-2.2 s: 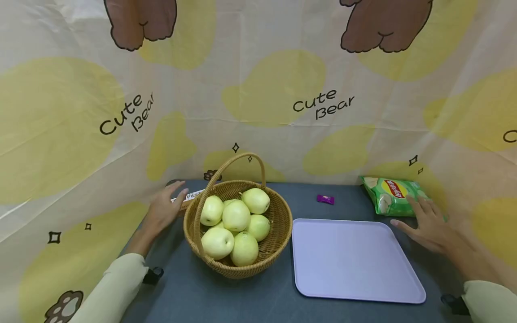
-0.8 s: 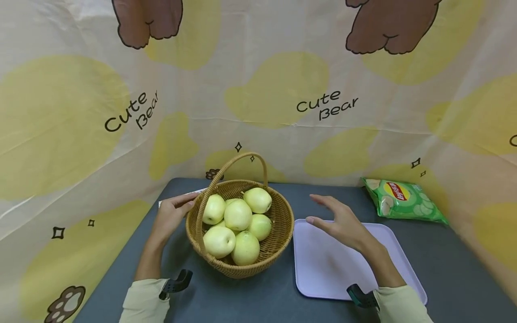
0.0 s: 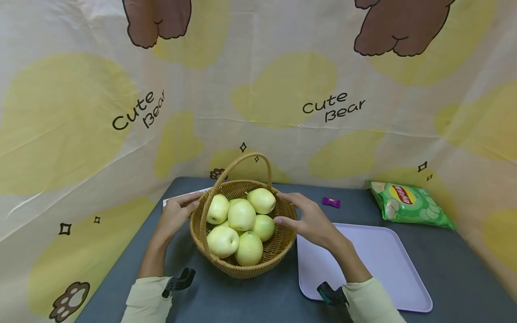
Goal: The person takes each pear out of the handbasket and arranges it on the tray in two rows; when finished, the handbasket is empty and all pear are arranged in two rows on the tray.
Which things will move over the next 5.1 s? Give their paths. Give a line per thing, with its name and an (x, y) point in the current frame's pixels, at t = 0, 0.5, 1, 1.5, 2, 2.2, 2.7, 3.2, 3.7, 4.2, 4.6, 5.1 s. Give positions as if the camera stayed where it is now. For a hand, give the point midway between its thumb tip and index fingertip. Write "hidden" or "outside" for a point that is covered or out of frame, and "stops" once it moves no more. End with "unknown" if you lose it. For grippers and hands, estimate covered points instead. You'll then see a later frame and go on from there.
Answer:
pale yellow-green pear: (242, 214) (242, 214) (242, 214) (242, 214) (242, 214) (242, 214) (242, 214) (242, 214) (241, 216) (241, 215) (245, 212) (268, 210)
right hand: (273, 208) (258, 200) (245, 193) (238, 191) (235, 194) (233, 196) (233, 197) (233, 206) (232, 215) (233, 215) (238, 213) (261, 210)

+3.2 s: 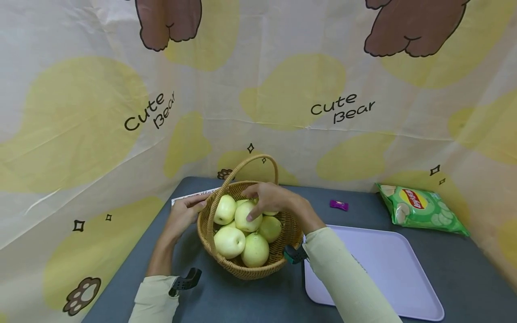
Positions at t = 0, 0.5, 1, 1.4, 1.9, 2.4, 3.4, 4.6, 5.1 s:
pale yellow-green pear: (248, 216) (248, 216) (247, 216) (251, 213) (274, 212) (300, 212) (322, 228) (316, 236) (316, 237)
right hand: (240, 207) (239, 215) (240, 216) (244, 213) (267, 211) (295, 211) (318, 227) (310, 233) (312, 235)

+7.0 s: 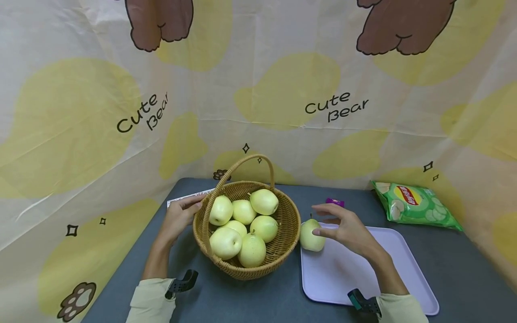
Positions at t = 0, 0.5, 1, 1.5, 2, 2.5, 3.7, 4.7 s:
right hand: (309, 220) (297, 219) (278, 209) (258, 203) (239, 202) (231, 207) (221, 223) (216, 241)

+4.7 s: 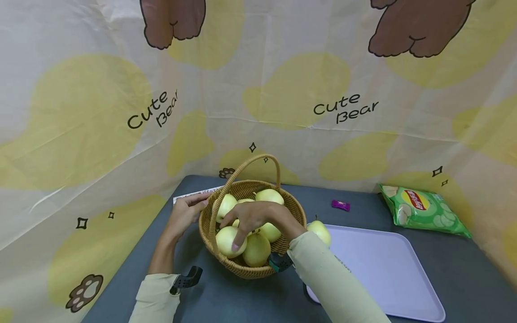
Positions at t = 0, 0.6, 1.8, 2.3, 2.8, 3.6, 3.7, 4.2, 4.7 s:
pale yellow-green pear: (231, 241) (232, 236) (272, 217) (297, 213) (320, 217) (342, 225) (344, 226) (346, 233) (345, 237)
right hand: (222, 239) (225, 234) (269, 213) (295, 212) (320, 214) (342, 222) (344, 222) (343, 228) (340, 234)

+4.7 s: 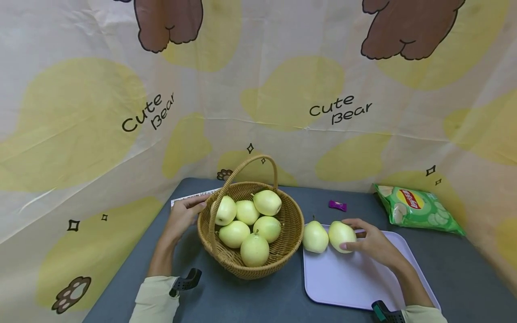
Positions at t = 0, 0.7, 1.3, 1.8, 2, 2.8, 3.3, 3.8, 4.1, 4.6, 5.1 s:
pale yellow-green pear: (343, 237) (346, 238) (346, 237) (344, 234) (343, 233) (339, 226) stops
right hand: (338, 234) (342, 239) (344, 238) (341, 237) (343, 236) (338, 219) (315, 213) (292, 201) (280, 195) (262, 190) (256, 190)

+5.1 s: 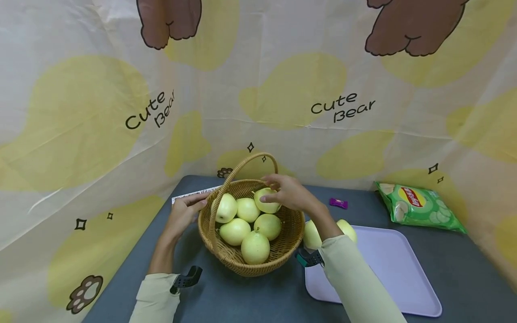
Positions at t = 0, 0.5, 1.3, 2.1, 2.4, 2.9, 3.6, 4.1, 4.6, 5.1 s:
pale yellow-green pear: (268, 200) (268, 200) (267, 201) (268, 202) (270, 201) (279, 204) (309, 206) (333, 213) (354, 221) (368, 225)
right hand: (257, 189) (257, 188) (258, 198) (261, 199) (262, 197) (273, 199) (307, 201) (332, 208) (354, 215) (371, 218)

